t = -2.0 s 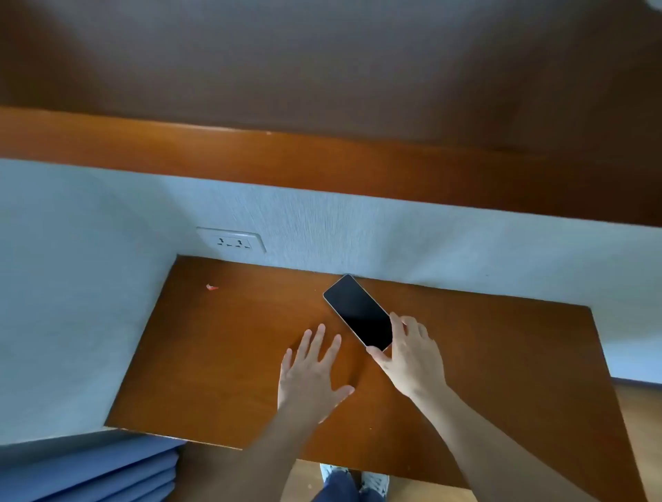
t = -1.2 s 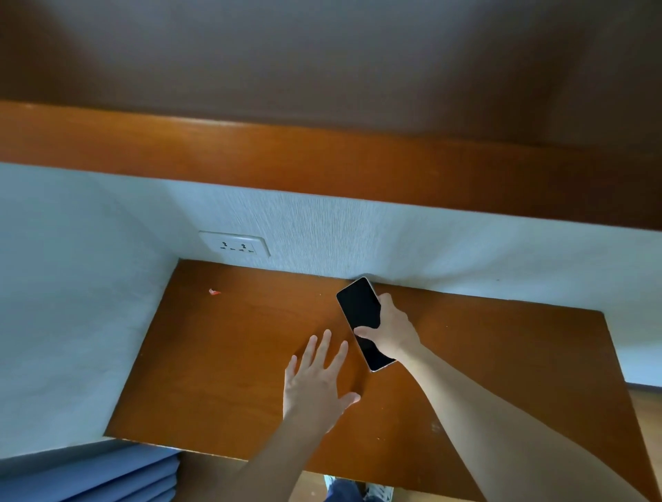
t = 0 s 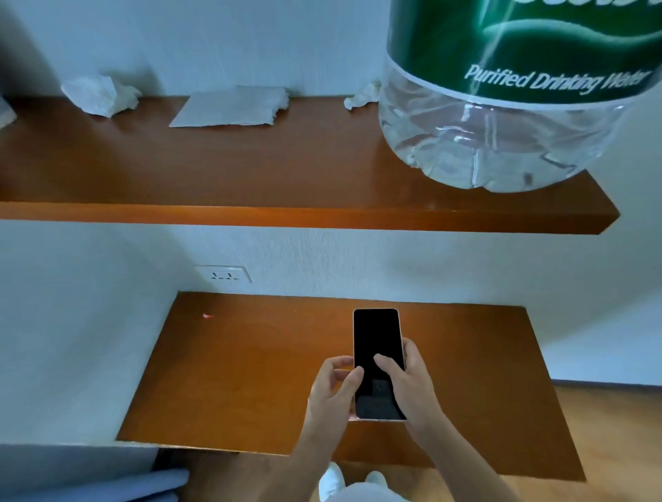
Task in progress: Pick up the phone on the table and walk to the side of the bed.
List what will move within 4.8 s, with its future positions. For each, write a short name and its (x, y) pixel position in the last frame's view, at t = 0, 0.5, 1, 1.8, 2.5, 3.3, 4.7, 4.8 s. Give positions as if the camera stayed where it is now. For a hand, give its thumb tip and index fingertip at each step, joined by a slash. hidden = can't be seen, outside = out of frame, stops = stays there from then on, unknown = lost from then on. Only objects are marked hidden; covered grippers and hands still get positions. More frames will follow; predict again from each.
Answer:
black smartphone: (379, 362) (393, 381) (418, 402) outside outside outside hidden hidden
left hand: (358, 370)/(355, 362) (373, 385)/(374, 382) (394, 401)/(399, 401) outside outside outside unknown
right hand: (375, 355)/(381, 344) (390, 368)/(398, 358) (418, 389)/(426, 382) outside outside outside unknown

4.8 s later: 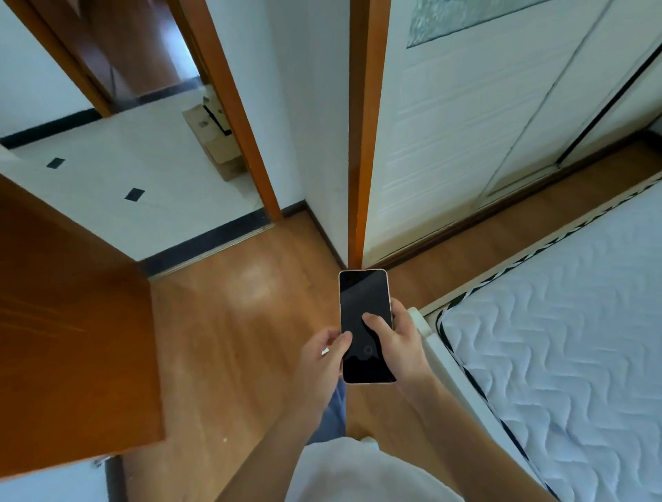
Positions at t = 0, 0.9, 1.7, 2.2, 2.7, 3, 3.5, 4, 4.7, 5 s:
black smartphone: (367, 325) (404, 156) (544, 106) (625, 97) outside outside outside outside outside outside
left hand: (346, 335)/(351, 338) (391, 148)/(393, 155) (537, 94)/(535, 104) (617, 84)/(616, 92) outside outside outside outside outside outside
right hand: (364, 315)/(369, 305) (407, 139)/(409, 144) (554, 92)/(554, 89) (644, 77)/(638, 86) outside outside outside outside outside outside

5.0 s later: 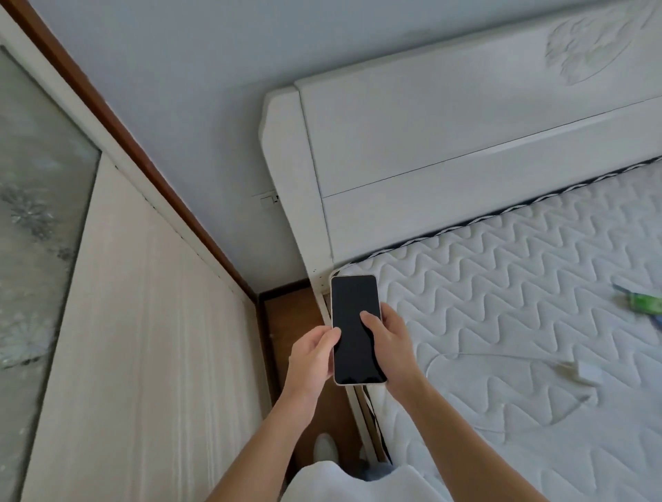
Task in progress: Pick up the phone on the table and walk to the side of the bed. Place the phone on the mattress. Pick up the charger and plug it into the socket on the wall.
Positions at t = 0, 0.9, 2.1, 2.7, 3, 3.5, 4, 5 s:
black smartphone: (358, 329) (446, 296) (447, 277) stops
white charger adapter: (586, 373) (586, 373) (586, 373) (586, 373) (586, 373) (586, 373) (592, 367) (465, 312)
white charging cable: (428, 367) (428, 367) (428, 367) (428, 367) (428, 367) (428, 367) (428, 367) (425, 397)
left hand: (337, 328)/(352, 330) (431, 283)/(433, 296) (439, 272)/(432, 273) (442, 277)/(440, 266) (470, 308)/(480, 297) (493, 350)/(514, 326) (491, 351)/(514, 327) (396, 315)/(393, 288)
right hand: (364, 313)/(358, 311) (457, 285)/(454, 284) (454, 273)/(459, 275) (469, 271)/(473, 276) (512, 320)/(519, 322) (562, 373)/(578, 383) (577, 350)/(599, 382) (459, 311)/(458, 313)

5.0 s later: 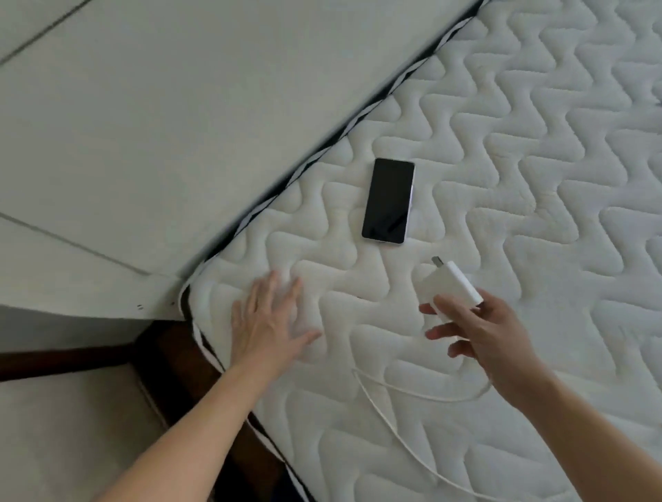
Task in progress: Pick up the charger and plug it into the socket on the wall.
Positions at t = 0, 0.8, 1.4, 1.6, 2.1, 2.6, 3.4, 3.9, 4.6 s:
white charger adapter: (451, 288) outside outside outside outside outside outside outside outside
white charging cable: (429, 468) hidden hidden hidden hidden hidden hidden outside outside
left hand: (318, 330)/(295, 277) (47, 364)/outside outside outside outside outside outside outside outside
right hand: (439, 298)/(436, 290) outside outside outside outside outside outside outside outside

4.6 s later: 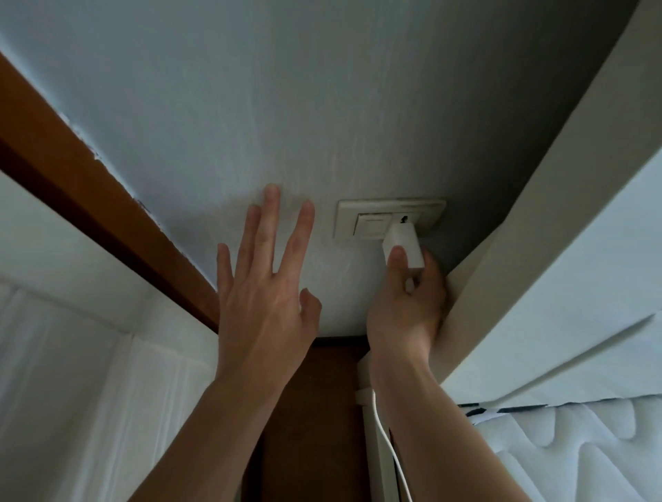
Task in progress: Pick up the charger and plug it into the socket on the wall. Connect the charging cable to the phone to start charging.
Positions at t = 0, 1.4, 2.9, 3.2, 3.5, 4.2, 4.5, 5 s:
white charging cable: (391, 450) outside outside outside outside outside outside outside
left hand: (305, 294)/(299, 207) outside outside outside outside outside outside outside
right hand: (403, 248)/(412, 242) outside outside outside outside outside outside outside

